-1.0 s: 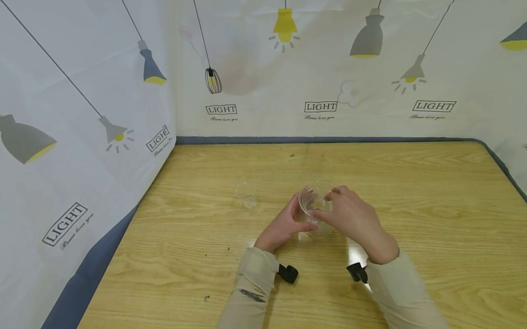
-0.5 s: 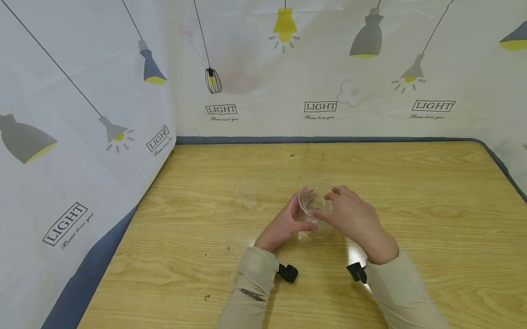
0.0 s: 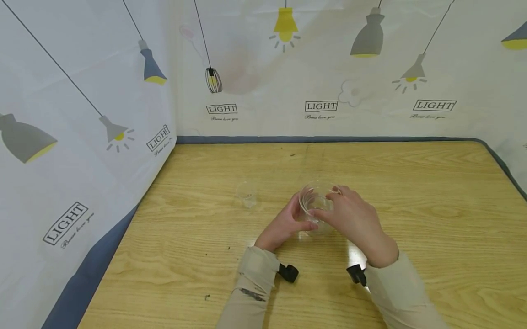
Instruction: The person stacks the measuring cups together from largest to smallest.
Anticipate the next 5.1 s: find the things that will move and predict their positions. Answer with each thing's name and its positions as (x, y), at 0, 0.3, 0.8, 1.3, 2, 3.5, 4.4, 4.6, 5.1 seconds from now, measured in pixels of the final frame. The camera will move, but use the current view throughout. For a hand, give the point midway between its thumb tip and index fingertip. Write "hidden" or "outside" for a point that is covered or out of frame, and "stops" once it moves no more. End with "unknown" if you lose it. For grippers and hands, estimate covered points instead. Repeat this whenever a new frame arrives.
right hand: (316, 202) (317, 201) (318, 200) (319, 195) (325, 197) (326, 197) (321, 201) unknown

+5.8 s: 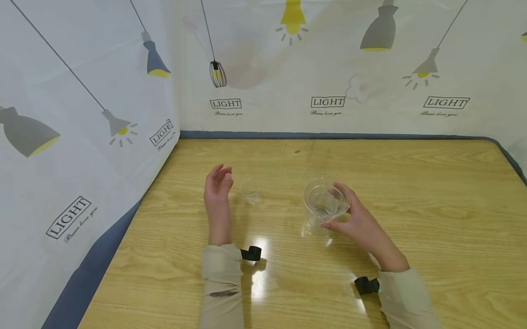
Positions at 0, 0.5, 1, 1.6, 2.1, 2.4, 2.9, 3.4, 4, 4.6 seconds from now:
small clear measuring cup: (251, 191) (251, 191) (251, 191) (250, 193) (253, 196) (256, 198) stops
left hand: (229, 170) (234, 174) (247, 181) (255, 187) (257, 189) (258, 191) stops

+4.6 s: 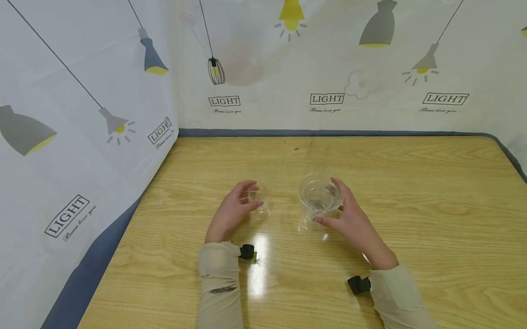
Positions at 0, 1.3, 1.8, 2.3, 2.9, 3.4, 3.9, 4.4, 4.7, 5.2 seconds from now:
small clear measuring cup: (258, 198) (268, 181) (273, 177) (281, 176) (292, 178) (297, 180) (306, 183) (309, 184) (311, 185) (313, 186)
left hand: (260, 190) (271, 177) (275, 172) (284, 170) (295, 173) (298, 174) (305, 176) (310, 178) (311, 178) (313, 180)

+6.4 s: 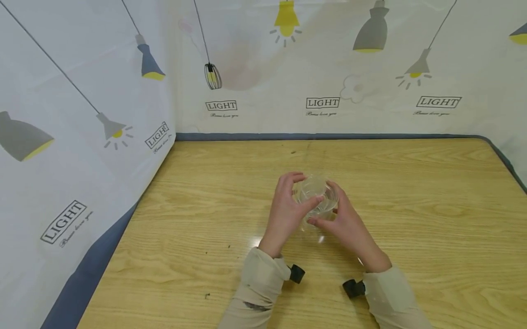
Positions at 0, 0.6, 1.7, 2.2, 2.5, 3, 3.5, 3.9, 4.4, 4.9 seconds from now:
small clear measuring cup: (311, 189) (312, 192) (314, 194) (315, 193) (315, 194) (316, 193) (317, 193) (319, 194) (324, 197) (324, 198)
left hand: (313, 185) (315, 190) (313, 193) (314, 195) (315, 196) (315, 197) (314, 199) (313, 202) (315, 199) (316, 196)

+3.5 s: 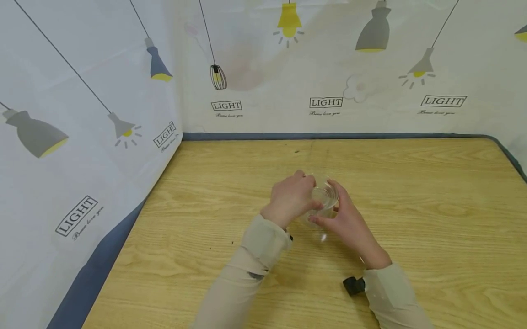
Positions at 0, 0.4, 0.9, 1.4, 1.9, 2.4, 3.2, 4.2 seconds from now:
left hand: (316, 197) (315, 199) (317, 197) (318, 194) (315, 199) (313, 200) (307, 173) (301, 175)

